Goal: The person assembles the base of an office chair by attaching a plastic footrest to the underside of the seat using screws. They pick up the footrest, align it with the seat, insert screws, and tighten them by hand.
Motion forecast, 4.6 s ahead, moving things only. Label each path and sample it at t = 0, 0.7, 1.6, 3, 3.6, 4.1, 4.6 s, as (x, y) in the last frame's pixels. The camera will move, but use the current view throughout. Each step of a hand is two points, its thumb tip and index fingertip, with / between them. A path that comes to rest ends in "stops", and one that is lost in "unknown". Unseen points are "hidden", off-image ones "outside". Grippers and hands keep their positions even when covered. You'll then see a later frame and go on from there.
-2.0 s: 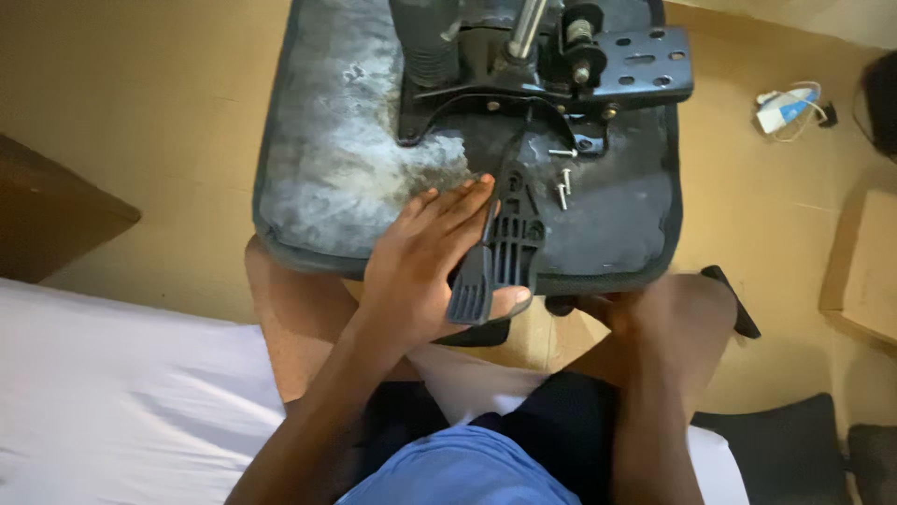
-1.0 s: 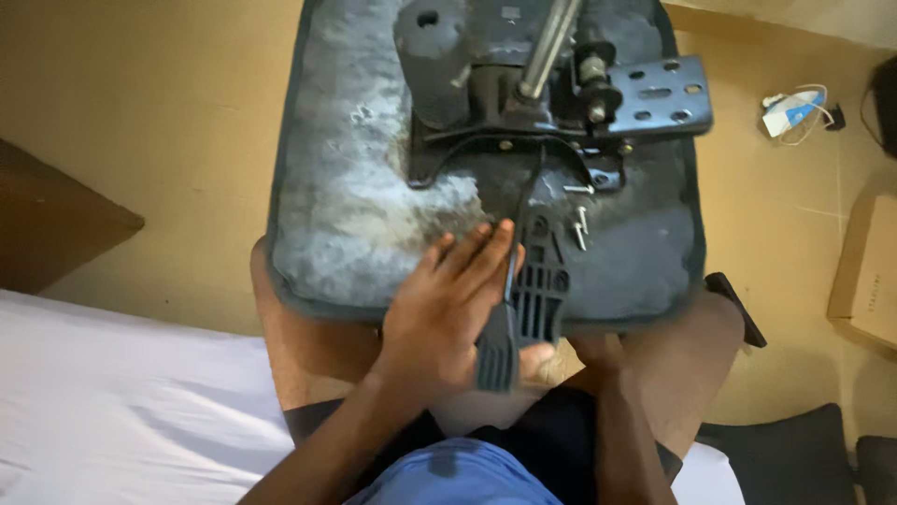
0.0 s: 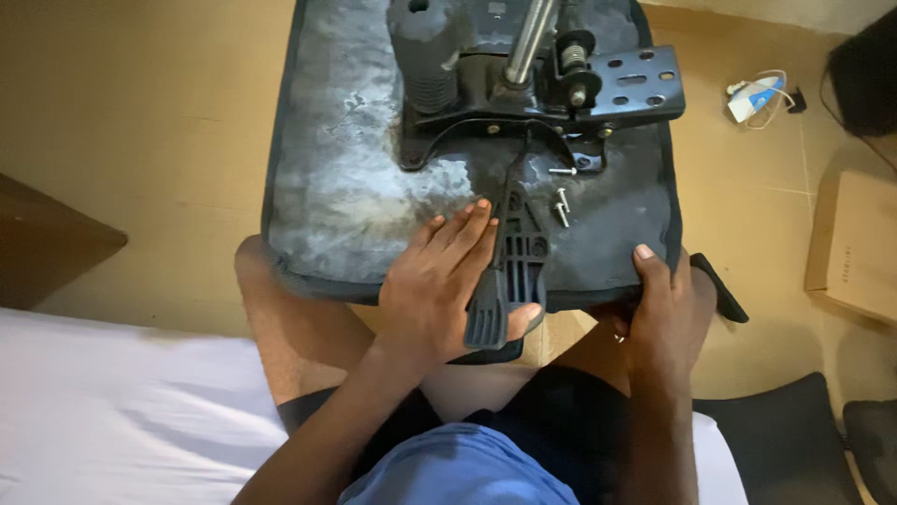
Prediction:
black ribbed plastic footrest: (520, 252) (514, 254) (521, 274) (514, 272) stops
silver screw: (563, 199) (563, 199) (563, 199) (522, 206) (528, 248) (532, 253) (533, 254)
left hand: (535, 307)/(487, 219) (520, 291)/(482, 220) (521, 331)/(506, 231) (532, 344)/(499, 248) (538, 337)/(495, 242) stops
right hand: (646, 254)/(643, 240) (665, 277)/(677, 274) (499, 362)/(499, 351) (532, 213)/(535, 193) (534, 264)/(530, 240) (549, 271)/(534, 243) (553, 271)/(532, 247)

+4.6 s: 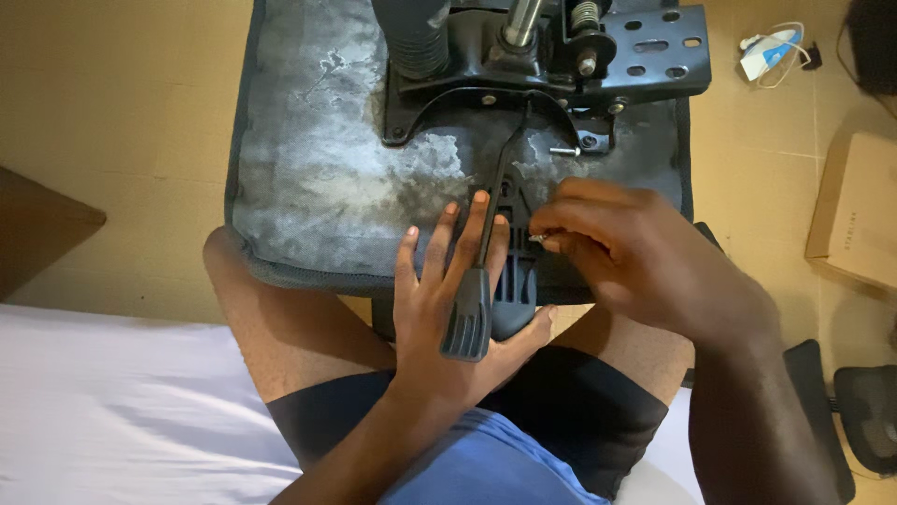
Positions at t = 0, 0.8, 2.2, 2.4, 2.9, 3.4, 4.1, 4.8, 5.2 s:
silver screw: (564, 201) (564, 201) (564, 201) (564, 201) (564, 201) (564, 201) (564, 201) (540, 175) (526, 158)
silver Allen key: hidden (570, 242) hidden (621, 231) (595, 219) (674, 234) (608, 208) (575, 183) (560, 180)
left hand: (541, 320)/(495, 222) (540, 321)/(497, 223) (545, 320)/(500, 221) (544, 307)/(501, 221) (536, 294)/(503, 208) (531, 294)/(501, 208) (528, 291)/(492, 205) (533, 285)/(497, 197) (540, 279)/(504, 186)
right hand: (557, 255)/(534, 228) (541, 264)/(531, 236) (669, 242)/(627, 202) (673, 202)/(652, 184) (631, 199)/(635, 155) (654, 239)/(654, 184) (581, 211)/(577, 170) (555, 194)/(551, 161) (555, 162)/(543, 154)

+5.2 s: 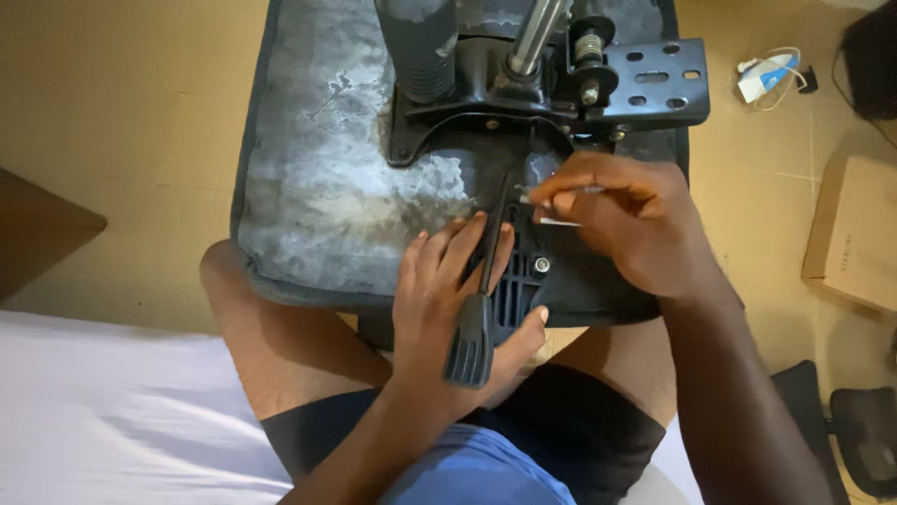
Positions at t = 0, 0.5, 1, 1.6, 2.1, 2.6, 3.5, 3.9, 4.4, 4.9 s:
silver screw: (526, 199) (520, 209) hidden hidden (508, 209) (510, 216) stops
silver Allen key: (559, 222) (534, 217) (525, 229) hidden hidden hidden hidden hidden hidden hidden
right hand: (555, 204)/(543, 194) (532, 205)/(520, 199) (526, 217)/(512, 210) (513, 217)/(519, 197) (537, 215)/(519, 179) (522, 231)/(529, 213) (513, 217)/(534, 203) (534, 229)/(516, 192) (529, 229)/(529, 202) (532, 234)/(535, 217)

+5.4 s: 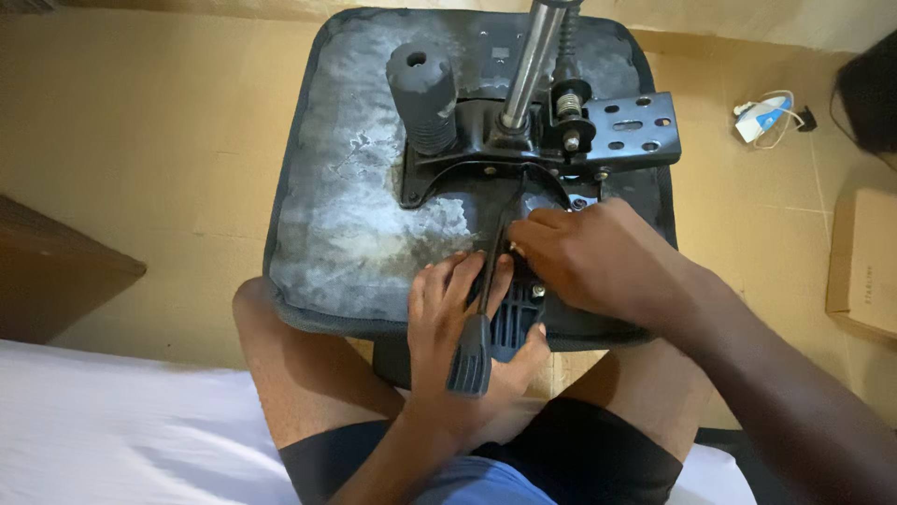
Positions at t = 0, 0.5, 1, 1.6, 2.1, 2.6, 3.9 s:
silver screw: (514, 244) (516, 244) (513, 246) (511, 248) (535, 232) stops
silver screw: hidden hidden hidden hidden (554, 209) (547, 202) (510, 274)
silver Allen key: hidden hidden hidden hidden (612, 209) hidden (562, 268)
left hand: (536, 337)/(503, 262) (538, 333)/(506, 261) (533, 334)/(503, 266) (536, 334)/(503, 263) (535, 330)/(499, 259) (532, 322)/(489, 269) (563, 327)/(486, 267)
right hand: (527, 259)/(532, 243) (529, 258)/(522, 233) (521, 256)/(537, 246) (534, 255)/(506, 227) (588, 226)/(582, 172) (570, 217)/(554, 192) (529, 285)/(510, 262)

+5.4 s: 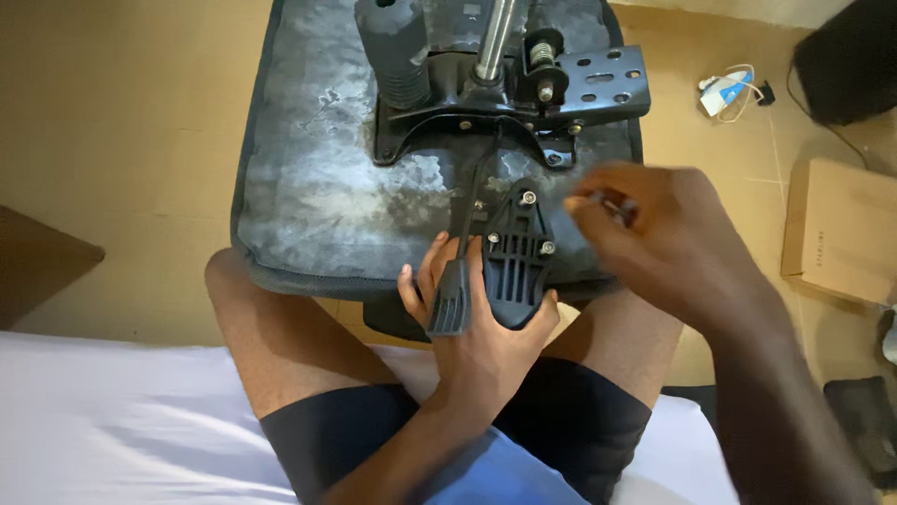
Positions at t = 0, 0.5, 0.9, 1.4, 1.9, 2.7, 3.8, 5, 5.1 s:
black ribbed plastic footrest: (517, 258) (511, 255) (516, 261) (489, 246) (486, 251) (482, 253) stops
silver screw: (547, 247) (547, 247) (547, 247) (547, 247) (547, 247) (547, 247) hidden (526, 246) (523, 245)
silver Allen key: (617, 210) (586, 260) (565, 295) (539, 261) hidden hidden (529, 234) (543, 225) (538, 228)
left hand: (548, 296)/(475, 235) (499, 296)/(467, 238) (484, 262)/(489, 226) (460, 238)/(464, 223) (452, 243)/(454, 229) (471, 276)/(445, 225) (494, 334)/(437, 223) (519, 311)/(446, 238) (523, 305)/(450, 235)
right hand: (577, 207)/(580, 210) (531, 279)/(550, 249) (536, 278)/(546, 251) (512, 254)/(516, 231) (512, 260)/(522, 217) (504, 254)/(510, 238) (496, 240)/(499, 230) (512, 238)/(513, 234) (511, 241)/(509, 232)

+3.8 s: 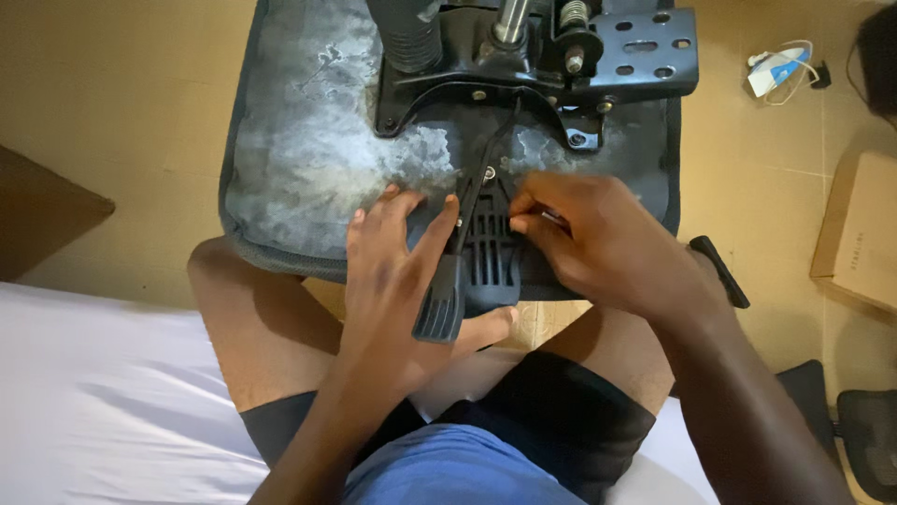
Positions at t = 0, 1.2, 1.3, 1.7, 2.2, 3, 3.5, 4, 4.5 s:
silver screw: hidden (534, 227) (532, 227) (523, 227) (519, 223) (514, 218) stops
silver Allen key: (552, 217) (569, 209) (563, 212) (556, 203) hidden hidden (600, 235) hidden hidden
left hand: (504, 324)/(450, 199) (533, 300)/(459, 215) (539, 294)/(464, 212) (520, 288)/(485, 201) (514, 286)/(479, 194) (508, 278)/(470, 194) (524, 283)/(479, 194) (530, 289)/(482, 194) (531, 283)/(481, 194)
right hand: (515, 222)/(518, 210) (533, 221)/(534, 216) (531, 224)/(530, 214) (526, 221)/(521, 210) (525, 233)/(518, 217) (592, 175)/(561, 106) (570, 255)/(583, 201) (523, 280)/(532, 265) (528, 272)/(525, 259)

